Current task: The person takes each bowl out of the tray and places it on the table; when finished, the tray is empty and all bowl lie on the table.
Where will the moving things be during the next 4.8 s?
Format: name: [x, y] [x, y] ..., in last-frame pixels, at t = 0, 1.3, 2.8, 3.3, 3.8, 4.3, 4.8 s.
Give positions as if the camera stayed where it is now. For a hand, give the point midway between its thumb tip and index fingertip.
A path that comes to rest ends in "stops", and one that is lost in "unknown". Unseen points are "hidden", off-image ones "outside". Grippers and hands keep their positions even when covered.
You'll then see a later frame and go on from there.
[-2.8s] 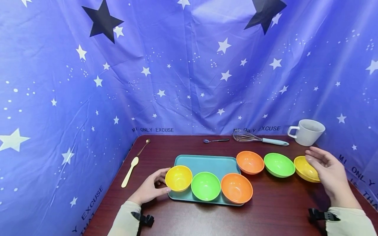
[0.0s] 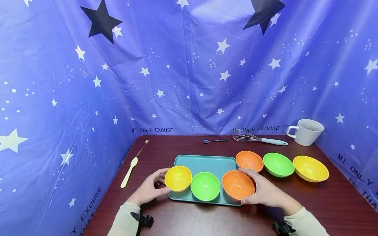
orange plastic bowl: [238, 186] [256, 187] stops
right hand: [242, 185] [261, 186] [265, 183] [257, 174] [235, 173] [222, 178] [214, 182]

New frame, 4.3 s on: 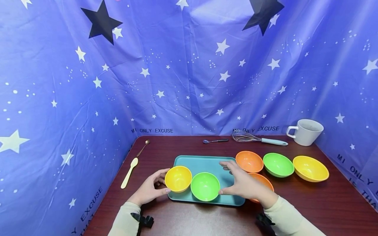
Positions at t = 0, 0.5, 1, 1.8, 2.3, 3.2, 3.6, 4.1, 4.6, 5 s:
green plastic bowl: [206, 187] [206, 187] [206, 187] [206, 187] [206, 187] [223, 174] [238, 172] [265, 173] [284, 178] [293, 184]
right hand: [222, 178] [214, 182] [212, 186] [211, 188] [211, 187] [229, 176] [245, 174] [272, 175] [292, 181] [303, 186]

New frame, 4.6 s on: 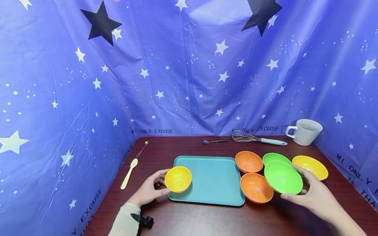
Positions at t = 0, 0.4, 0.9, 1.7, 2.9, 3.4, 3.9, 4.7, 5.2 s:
green plastic bowl: [283, 178] [292, 183] [295, 188] [294, 191] stops
left hand: [173, 181] [172, 181] [172, 181] [172, 181] [172, 181] [173, 184] [172, 189] stops
right hand: [292, 180] [302, 186] [305, 190] [303, 193] [303, 193] [302, 186] [292, 171] [249, 156] [218, 163]

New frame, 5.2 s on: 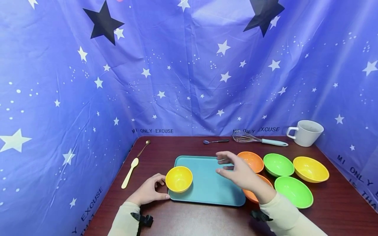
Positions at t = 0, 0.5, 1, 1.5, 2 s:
right hand: [219, 163] [201, 168] [193, 170] [191, 171] unknown

